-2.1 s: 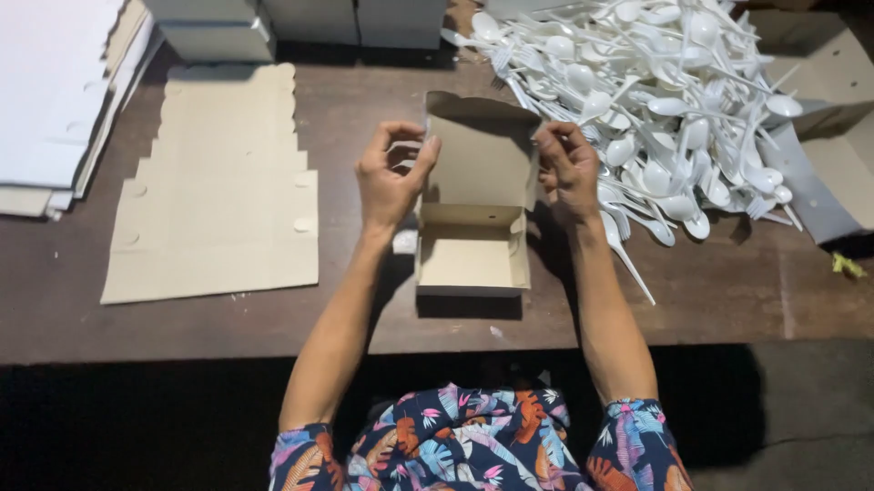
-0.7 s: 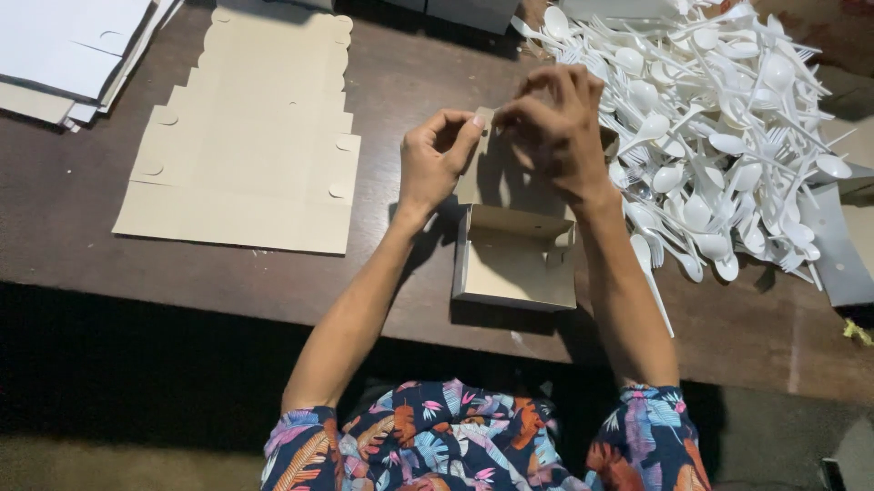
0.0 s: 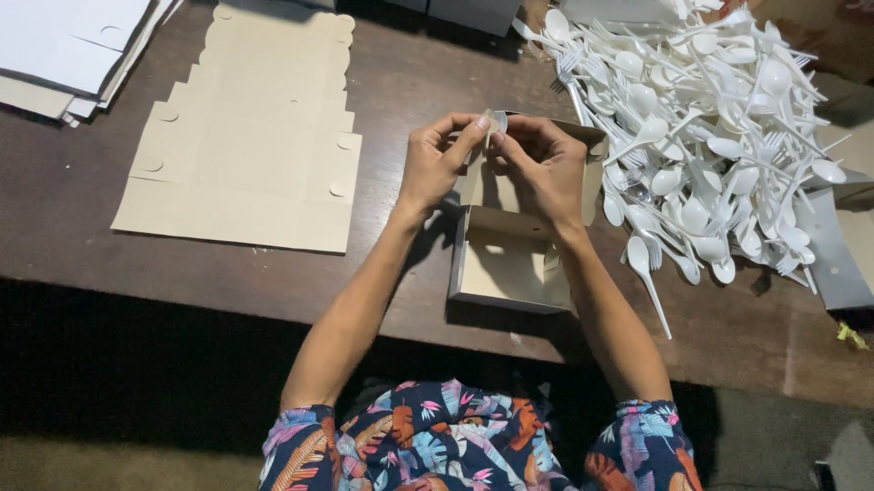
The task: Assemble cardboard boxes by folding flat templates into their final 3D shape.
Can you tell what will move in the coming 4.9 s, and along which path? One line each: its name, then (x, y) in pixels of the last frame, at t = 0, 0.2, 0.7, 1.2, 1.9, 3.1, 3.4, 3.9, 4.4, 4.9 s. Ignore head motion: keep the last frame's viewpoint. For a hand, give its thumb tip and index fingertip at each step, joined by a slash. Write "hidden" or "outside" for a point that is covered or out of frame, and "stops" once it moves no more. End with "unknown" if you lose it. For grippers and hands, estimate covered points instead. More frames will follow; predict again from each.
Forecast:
white cardboard box with lid: (519, 221) (519, 221) (520, 223) (521, 224) (518, 225) (526, 202) (524, 222) (526, 211) (522, 210) (519, 206)
left hand: (485, 122)/(486, 122) (488, 125)/(488, 124) (490, 128)/(488, 127) (494, 134)/(486, 127) (500, 140)/(491, 130) (492, 149)/(491, 118) (463, 199)/(489, 170) (449, 255)/(474, 227) (463, 211)/(465, 182) (469, 202)/(469, 183)
right hand: (492, 134)/(500, 119) (505, 125)/(497, 119) (503, 131)/(501, 124) (500, 133)/(498, 126) (500, 136)/(500, 140) (595, 195)/(594, 183) (581, 238)/(579, 212) (562, 274)/(567, 232) (556, 261)/(553, 232) (558, 243)/(555, 213)

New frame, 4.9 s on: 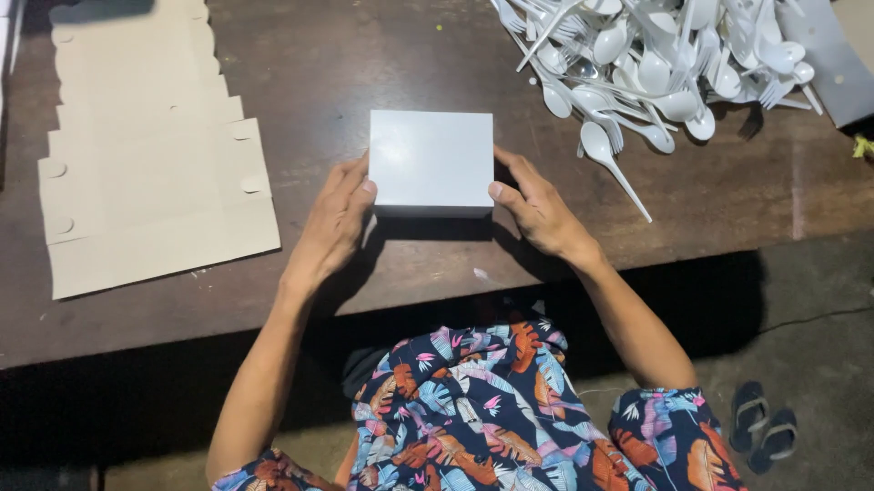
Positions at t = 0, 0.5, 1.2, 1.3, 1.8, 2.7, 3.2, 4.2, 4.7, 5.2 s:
white cardboard box with lid: (432, 161) (428, 152) (309, 90) (302, 66) outside outside outside stops
tan and white cardboard box template: (148, 139) (148, 139) (148, 139) (148, 139) (148, 139) (148, 139) (148, 139) (123, 113) (97, 105) (84, 105)
left hand: (370, 179)/(377, 150) (377, 194)/(361, 137) (259, 135)/(250, 122) (254, 105)/(248, 99) outside (302, 1)/outside (308, 11)/outside (54, 167)/(7, 163) outside outside
right hand: (491, 185)/(486, 148) (489, 177)/(485, 125) (386, 124)/(389, 83) (375, 101)/(379, 64) outside outside outside (204, 113)/(222, 81) (204, 107)/(220, 83) (190, 74)/(208, 90)

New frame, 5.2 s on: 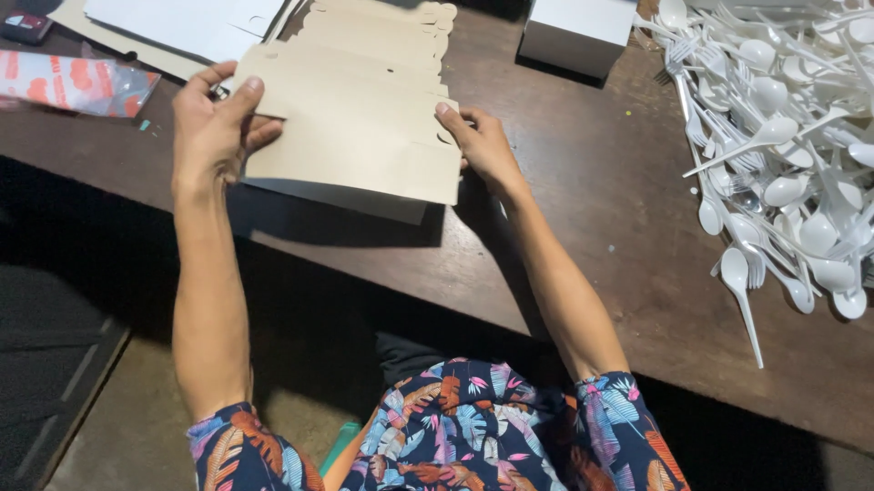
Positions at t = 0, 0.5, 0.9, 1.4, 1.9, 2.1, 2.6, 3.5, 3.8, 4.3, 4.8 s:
tan and white cardboard box template: (355, 98) (428, 159) (535, 199) (574, 201) (578, 199) (579, 200) (589, 188) (596, 178) stops
left hand: (257, 81)/(236, 69) (354, 188)/(341, 177) (453, 223)/(437, 191) (505, 217)/(478, 175) (540, 275)/(543, 205) (542, 319)/(563, 215) (547, 287)/(546, 258) (561, 252)/(569, 188) (560, 253)/(571, 187) (594, 281)/(620, 240) (521, 273)/(548, 249)
right hand: (440, 108)/(438, 121) (519, 182)/(528, 158) (606, 261)/(622, 216) (632, 238)/(665, 208) (595, 272)/(612, 218) (585, 269)/(595, 221) (584, 308)/(581, 261) (596, 253)/(615, 213) (542, 277)/(556, 223) (602, 318)/(632, 262) (600, 316)/(630, 262)

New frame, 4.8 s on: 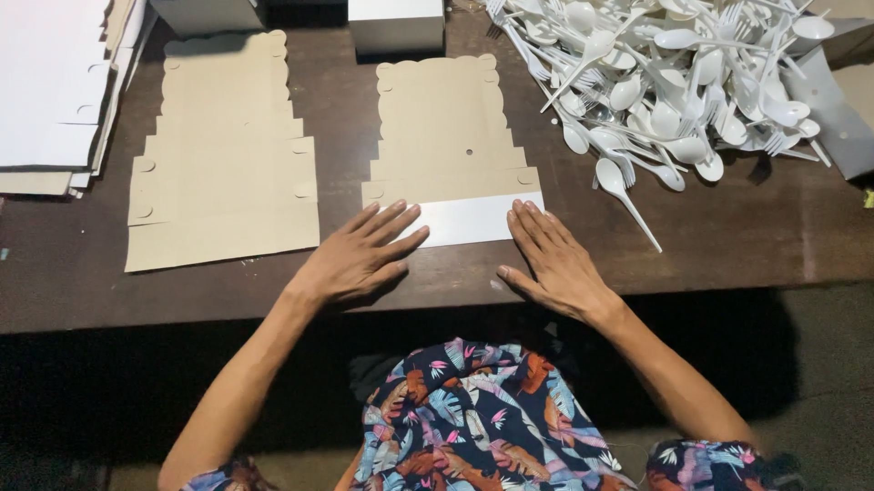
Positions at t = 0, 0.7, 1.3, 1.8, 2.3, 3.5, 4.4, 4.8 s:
left hand: (409, 265)/(429, 233) (401, 269)/(419, 232) (400, 253)/(395, 211) (376, 197)/(358, 145) (375, 144)/(372, 125) (461, 232)/(473, 191) (415, 258)/(423, 215) (398, 242)/(408, 216)
right hand: (498, 273)/(506, 216) (472, 279)/(475, 224) (522, 237)/(525, 191) (558, 190)/(558, 136) (507, 131)/(508, 114) (494, 255)/(513, 197) (430, 286)/(434, 223) (506, 265)/(516, 210)

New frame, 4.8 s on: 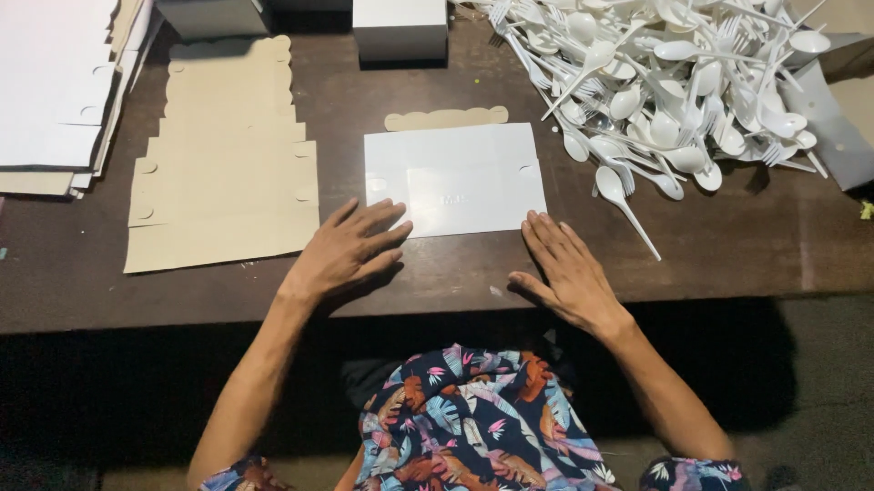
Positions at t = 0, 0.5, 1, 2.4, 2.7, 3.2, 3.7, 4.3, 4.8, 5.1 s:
tan and white cardboard box template: (453, 176) (458, 176) (463, 175) (457, 180) (459, 175) (462, 228) stops
left hand: (401, 256)/(412, 230) (428, 198)/(411, 120) (424, 198)/(410, 122) (416, 289)/(428, 268) (409, 277)/(429, 244) (377, 269)/(355, 199) (445, 221)/(422, 177) (440, 218)/(419, 177) (451, 217)/(430, 174) (482, 222)/(482, 173)
right hand: (510, 280)/(520, 225) (509, 282)/(524, 225) (557, 242)/(555, 197) (496, 71)/(495, 61) (499, 85)/(492, 73) (519, 277)/(506, 268) (475, 243)/(476, 199) (471, 204)/(490, 163) (496, 193)/(504, 161) (472, 202)/(482, 164)

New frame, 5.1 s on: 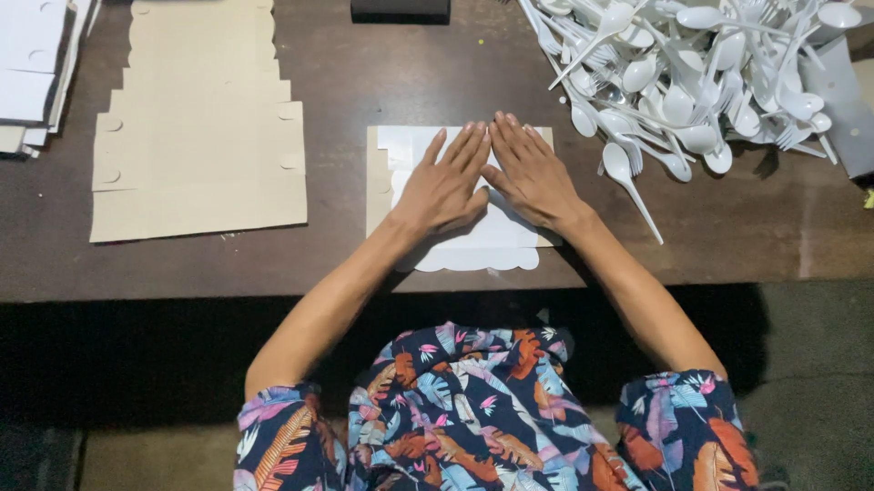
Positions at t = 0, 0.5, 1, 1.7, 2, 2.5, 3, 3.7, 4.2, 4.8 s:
left hand: (487, 192)/(489, 139) (418, 233)/(395, 128) (418, 233)/(378, 125) (418, 170)/(401, 162) (406, 133)/(371, 107) (437, 152)/(418, 106) (431, 158)/(416, 112) (487, 150)/(495, 105) (423, 164)/(400, 105) (430, 190)/(396, 96)
right hand: (478, 171)/(489, 129) (505, 150)/(493, 121) (494, 217)/(500, 134) (503, 179)/(509, 132) (502, 127)/(521, 80) (493, 128)/(509, 109) (427, 145)/(423, 111) (493, 141)/(498, 107) (484, 139)/(487, 105) (450, 146)/(454, 98)

